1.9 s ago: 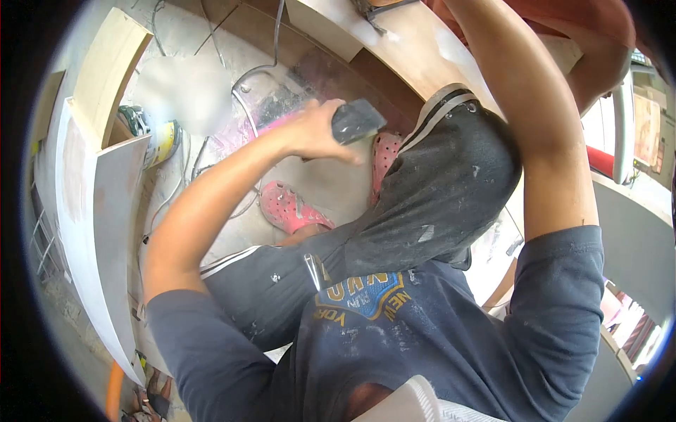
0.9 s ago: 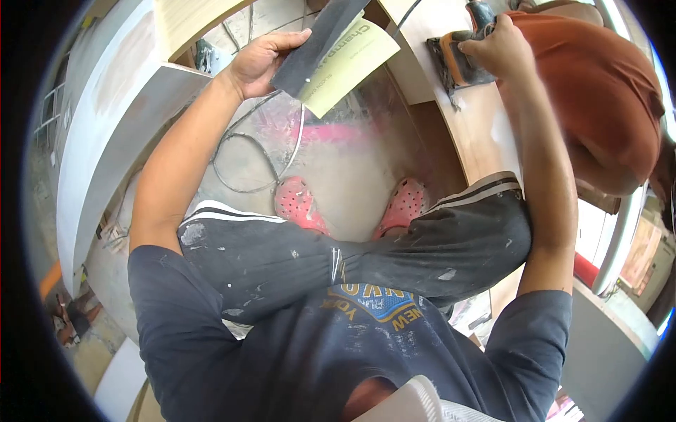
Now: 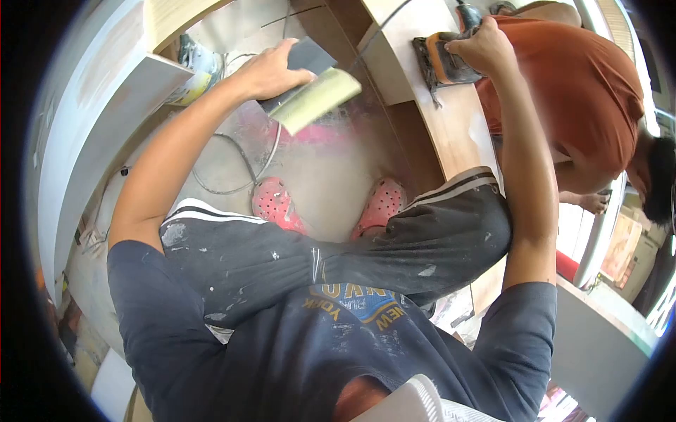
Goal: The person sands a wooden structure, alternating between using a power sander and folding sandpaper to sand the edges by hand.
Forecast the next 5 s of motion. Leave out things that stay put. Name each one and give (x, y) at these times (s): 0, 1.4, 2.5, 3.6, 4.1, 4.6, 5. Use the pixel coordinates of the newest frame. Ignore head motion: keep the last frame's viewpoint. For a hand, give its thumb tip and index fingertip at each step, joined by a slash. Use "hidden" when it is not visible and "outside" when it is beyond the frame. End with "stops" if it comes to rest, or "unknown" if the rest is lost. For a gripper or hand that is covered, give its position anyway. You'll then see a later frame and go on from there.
orange and black power sander: (449, 57) (457, 61) (450, 59) hidden (423, 56) (438, 68) (449, 77)
folded black sandpaper sheet with green backing: (311, 87) (315, 100) (318, 121) hidden (311, 142) (310, 132) (309, 124)
left hand: (304, 78)/(294, 42) (320, 103)/(315, 75) (299, 111)/(308, 103) unknown
right hand: (453, 46)/(484, 28) (468, 52)/(478, 36) (455, 52)/(457, 26) unknown

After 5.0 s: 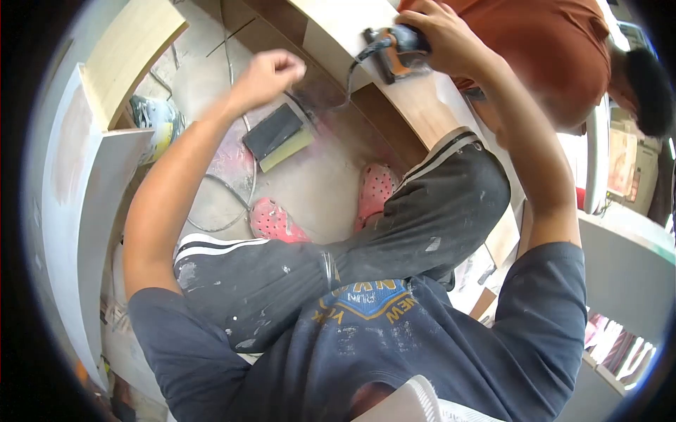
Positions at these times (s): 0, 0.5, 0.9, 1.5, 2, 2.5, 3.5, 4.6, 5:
orange and black power sander: (399, 51) (386, 14) (344, 4) outside outside outside outside outside outside
worn dusty sandpaper sheet: hidden hidden (354, 12) hidden hidden hidden hidden outside outside
left hand: (303, 77)/(301, 74) (379, 15)/outside outside outside outside outside (334, 11)/outside outside outside
right hand: (424, 47)/(398, 20) (455, 8)/outside (460, 38)/(456, 13) (419, 22)/outside outside (381, 3)/outside (386, 34)/(390, 16) (405, 9)/outside (374, 14)/(373, 2)

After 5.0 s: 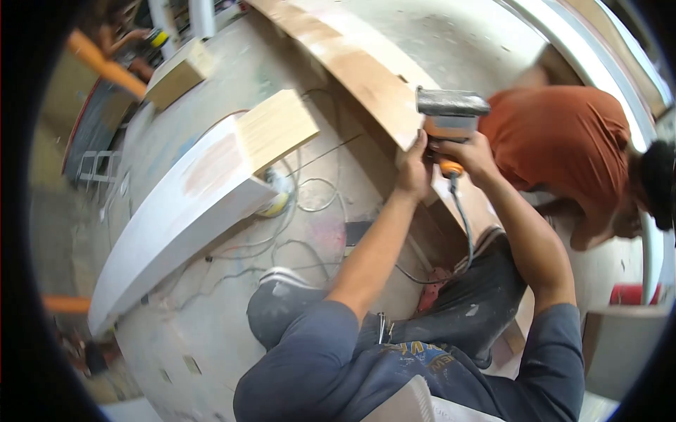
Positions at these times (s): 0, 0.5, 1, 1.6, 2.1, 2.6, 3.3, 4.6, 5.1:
orange and black power sander: (450, 124) (435, 138) (428, 142) (428, 133) (440, 146) (442, 143) (453, 137) (418, 102) (372, 118)
worn dusty sandpaper sheet: (452, 101) (427, 122) hidden hidden hidden hidden hidden (422, 83) (400, 83)
left hand: (422, 129)/(440, 120) (430, 136)/(413, 127) (408, 138)/(405, 132) (410, 128)/(405, 128) (435, 127)/(432, 130) (425, 127)/(412, 125) (425, 129)/(413, 129) (436, 117)/(397, 99) (407, 121)/(369, 94)
right hand: (438, 146)/(438, 136) (430, 149)/(429, 148) (415, 138)/(426, 135) (433, 134)/(441, 134) (434, 138)/(444, 136) (435, 138)/(449, 141) (441, 136)/(456, 142) (432, 124)/(456, 90) (425, 128)/(441, 97)

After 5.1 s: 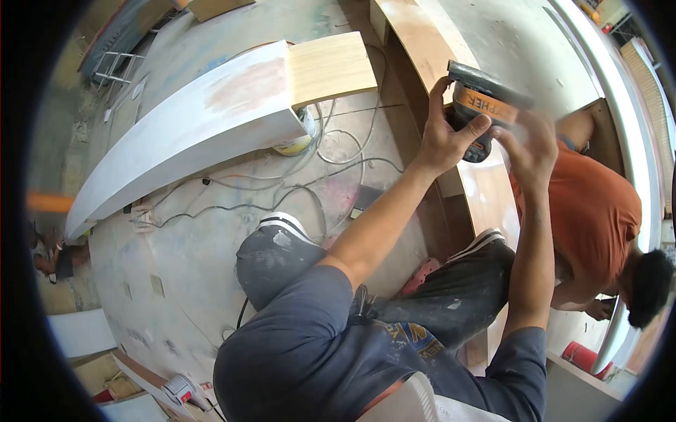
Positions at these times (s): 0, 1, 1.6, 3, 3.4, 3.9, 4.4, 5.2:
orange and black power sander: (482, 109) (535, 199) (541, 236) (533, 213) stops
folded black sandpaper sheet with green backing: (367, 200) (367, 200) hidden (397, 225) (402, 57) (343, 87) (351, 81) (345, 91)
worn dusty sandpaper sheet: (488, 80) (572, 166) (503, 401) hidden hidden hidden hidden hidden
left hand: (486, 119)/(452, 76) (519, 212)/(519, 140) (532, 248)/(548, 201) (416, 211)/(417, 210) (392, 36)/(375, 20) (361, 61)/(382, 57) (383, 82)/(357, 37) (372, 79)/(361, 69)
right hand: (493, 131)/(517, 111) (593, 178)/(592, 177) (506, 409)/(505, 407) (535, 282)/(535, 272) (458, 57)/(441, 39) (368, 123)/(370, 69) (391, 114)/(387, 83) (402, 66)/(393, 76)

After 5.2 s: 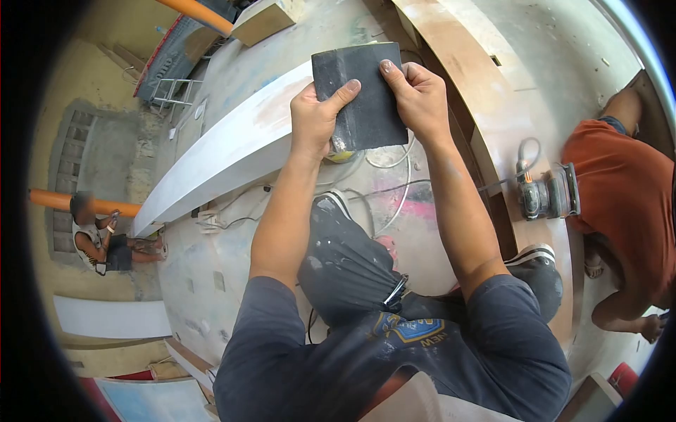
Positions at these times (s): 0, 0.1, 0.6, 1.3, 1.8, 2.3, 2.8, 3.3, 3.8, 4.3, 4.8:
folded black sandpaper sheet with green backing: (360, 97) (360, 96) (356, 104) (363, 112) (367, 104) (390, 89) (400, 81) (409, 71) (357, 82) (383, 130) (357, 116)
left hand: (356, 84)/(351, 77) (356, 84)/(352, 76) (339, 74)/(337, 66) (309, 71)/(328, 73) (324, 71)/(331, 83) (350, 84)/(352, 92) (366, 94)/(362, 100) (369, 93)/(366, 85) (330, 76)/(346, 63) (354, 98)/(360, 94) (329, 79)/(329, 80)
right hand: (381, 67)/(382, 77) (380, 66)/(382, 77) (368, 80)/(377, 81) (377, 72)/(375, 73) (385, 66)/(385, 70) (410, 52)/(408, 58) (426, 48)/(421, 55) (425, 49)/(426, 56) (361, 92)/(369, 63) (377, 93)/(388, 91) (382, 91)/(379, 92)

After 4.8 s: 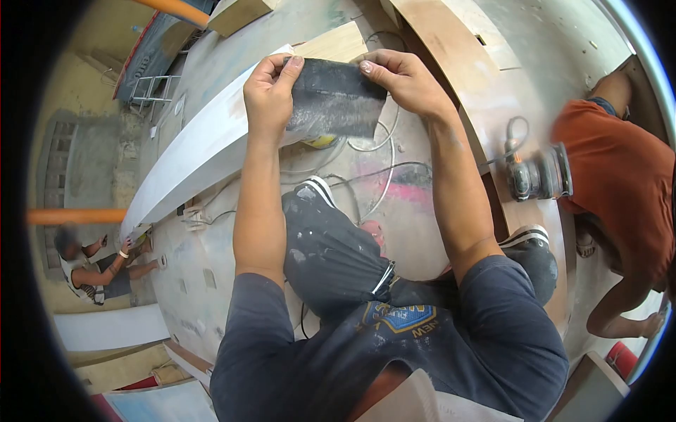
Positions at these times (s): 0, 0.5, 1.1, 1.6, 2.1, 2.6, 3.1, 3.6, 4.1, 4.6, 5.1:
folded black sandpaper sheet with green backing: (333, 98) (342, 101) (352, 90) (352, 79) (373, 114) (367, 117) (356, 117) (335, 121) (365, 135) (350, 119) (351, 115)
left hand: (301, 61)/(302, 62) (326, 82)/(321, 79) (329, 74)/(327, 74) (324, 55)/(319, 46) (342, 104)/(355, 88) (333, 87)/(333, 89) (332, 92)/(332, 92) (329, 92)/(329, 93) (319, 116)/(323, 85) (320, 85)/(320, 84) (308, 74)/(312, 77)
right hand: (359, 70)/(357, 72) (361, 75)/(365, 73) (376, 59)/(375, 51) (357, 67)/(361, 62) (392, 48)/(413, 53) (359, 78)/(355, 73) (357, 84)/(353, 84) (344, 91)/(342, 92) (386, 98)/(386, 94) (373, 91)/(372, 79) (371, 82)/(376, 75)

